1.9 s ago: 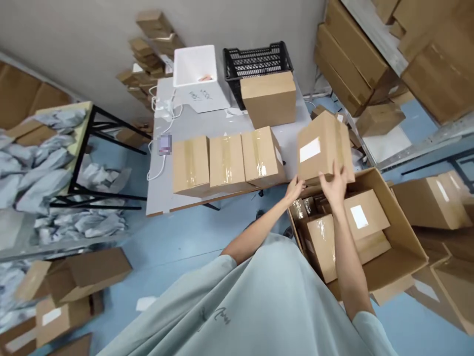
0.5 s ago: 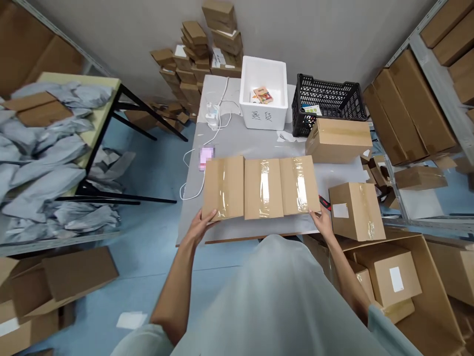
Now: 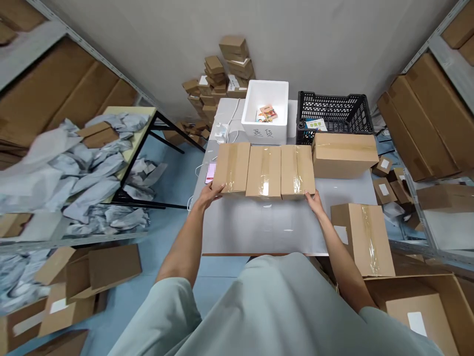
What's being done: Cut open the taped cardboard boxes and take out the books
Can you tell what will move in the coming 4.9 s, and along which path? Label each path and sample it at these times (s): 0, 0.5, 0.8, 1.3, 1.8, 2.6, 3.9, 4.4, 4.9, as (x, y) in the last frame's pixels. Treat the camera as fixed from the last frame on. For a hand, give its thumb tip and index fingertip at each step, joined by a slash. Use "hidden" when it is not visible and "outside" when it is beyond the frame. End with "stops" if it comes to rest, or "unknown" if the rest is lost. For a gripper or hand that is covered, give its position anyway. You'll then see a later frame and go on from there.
taped cardboard box with white label: (363, 239) (363, 239) (363, 239) (363, 239) (363, 239) (364, 235) (264, 231) (262, 232) (271, 226)
taped brown cardboard box: (231, 168) (233, 160) stops
taped brown cardboard box: (264, 172) (266, 165) (265, 159) stops
taped brown cardboard box: (298, 171) (298, 164) stops
large taped cardboard box: (344, 155) (344, 155) (344, 155) (340, 156) (345, 166) (343, 158) stops
left hand: (229, 183)/(220, 181) (245, 174)/(228, 178) (257, 169)/(238, 173) (311, 173)/(306, 171) (325, 161)/(320, 155) (347, 252)/(344, 239) (230, 254)/(227, 233) (240, 245)/(240, 236) (242, 234)/(247, 229)
right hand: (305, 191)/(307, 188) (305, 182)/(307, 179) (304, 180)/(307, 178) (372, 163)/(382, 164) (364, 177)/(365, 184) (386, 238)/(389, 241) unknown

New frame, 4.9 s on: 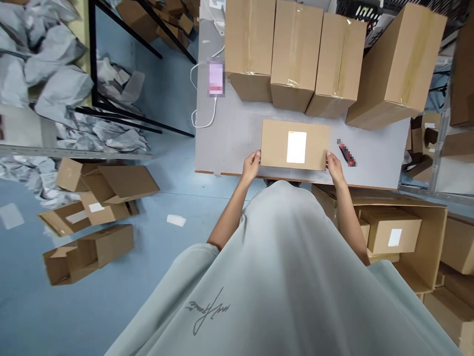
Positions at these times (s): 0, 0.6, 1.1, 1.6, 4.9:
taped cardboard box with white label: (295, 145) (296, 141) (292, 149) (292, 150) (314, 140)
left hand: (260, 153)/(263, 150) (271, 163)/(269, 156) unknown
right hand: (327, 152)/(322, 153) (315, 166)/(315, 163) (323, 149)/(322, 162) (309, 170)/(311, 164) (343, 149)/(332, 158)

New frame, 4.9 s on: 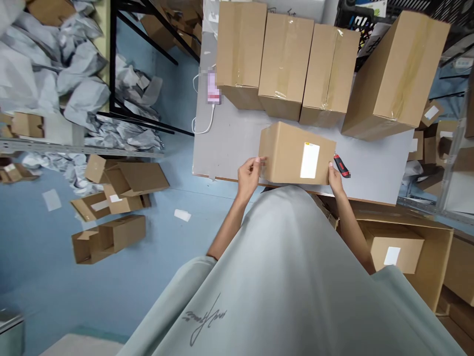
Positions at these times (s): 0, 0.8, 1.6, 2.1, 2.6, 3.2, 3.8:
taped cardboard box with white label: (298, 154) (269, 152) (299, 150) (269, 155) (271, 154) (291, 153) (274, 155)
left hand: (258, 156)/(262, 155) (253, 157)/(250, 144) (271, 149)/(270, 156) (238, 153)/(238, 151) (235, 151)/(242, 153) (262, 156)/(268, 155) (249, 159)/(251, 152)
right hand: (332, 163)/(323, 170) (285, 164)/(295, 143) (317, 166)/(320, 154) (293, 168)/(296, 159) (286, 167)/(299, 154) (305, 165)/(314, 148) (289, 165)/(304, 148)

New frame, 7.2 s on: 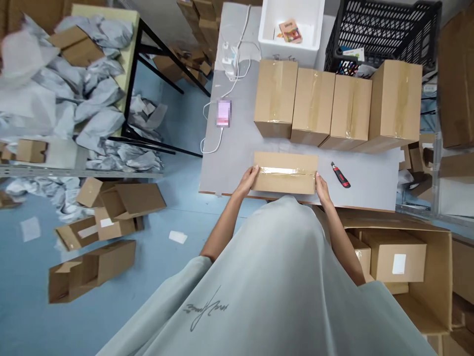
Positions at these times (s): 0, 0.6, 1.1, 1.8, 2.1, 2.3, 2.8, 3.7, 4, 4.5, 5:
taped cardboard box with white label: (285, 173) (295, 170) (286, 168) (278, 167) (278, 167) (280, 166) (287, 169) (278, 173) (295, 172) (283, 167) (281, 167)
red and black utility knife: (341, 175) (339, 171) (345, 164) (282, 172) (280, 172) (275, 170) (334, 172) (318, 172) (333, 158) (323, 160) (268, 179)
left hand: (259, 165)/(261, 168) (270, 175)/(259, 159) (266, 177)/(268, 162) (264, 178)/(269, 163) (264, 178)/(269, 162) (265, 177)/(269, 162) (265, 176)/(267, 161) (246, 164)/(241, 162) (271, 170)/(270, 170) (262, 155)/(263, 145) (263, 159)/(264, 148)
right hand: (316, 173)/(308, 174) (336, 175)/(341, 170) (339, 166)/(343, 168) (275, 173)/(284, 172) (273, 173)/(283, 172) (270, 171)/(278, 169) (322, 171)/(333, 173) (313, 167)/(313, 173) (321, 158)/(324, 160) (315, 158)/(322, 151) (262, 181)/(268, 169)

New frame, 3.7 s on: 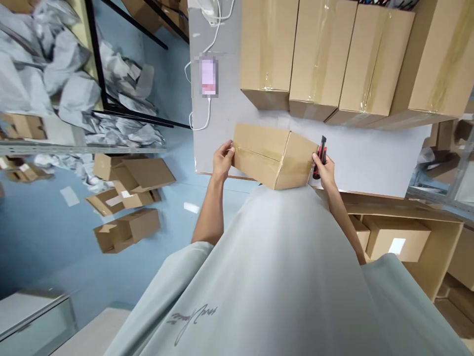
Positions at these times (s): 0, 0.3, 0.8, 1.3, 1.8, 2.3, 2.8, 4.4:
taped cardboard box with white label: (274, 156) (293, 155) (276, 152) (274, 152) (272, 153) (274, 154) (274, 153) (272, 147)
red and black utility knife: (320, 157) (337, 142) (322, 145) (250, 166) (245, 167) (243, 169) (264, 188) (307, 159)
left hand: (235, 145)/(233, 141) (267, 151)/(267, 149) (250, 136)/(253, 122) (253, 140)/(254, 126) (253, 140)/(254, 127) (253, 142)/(256, 128) (252, 140)/(250, 121) (299, 161)/(312, 152)
right hand: (314, 152)/(314, 157) (323, 143)/(328, 143) (314, 145)/(325, 134) (250, 170)/(258, 154) (244, 172)/(256, 156) (245, 182)/(256, 171) (263, 192)/(274, 175) (304, 177)/(314, 159)

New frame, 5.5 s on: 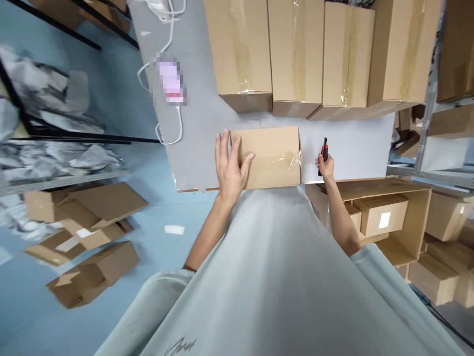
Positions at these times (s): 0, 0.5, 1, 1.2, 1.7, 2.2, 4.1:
taped cardboard box with white label: (267, 157) (249, 153) (277, 154) (268, 158) (266, 157) (268, 158) (286, 152)
red and black utility knife: (324, 156) (321, 151) (317, 144) (282, 157) (249, 161) (243, 162) (319, 153)
left hand: (252, 155)/(240, 136) (201, 151)/(201, 149) unknown

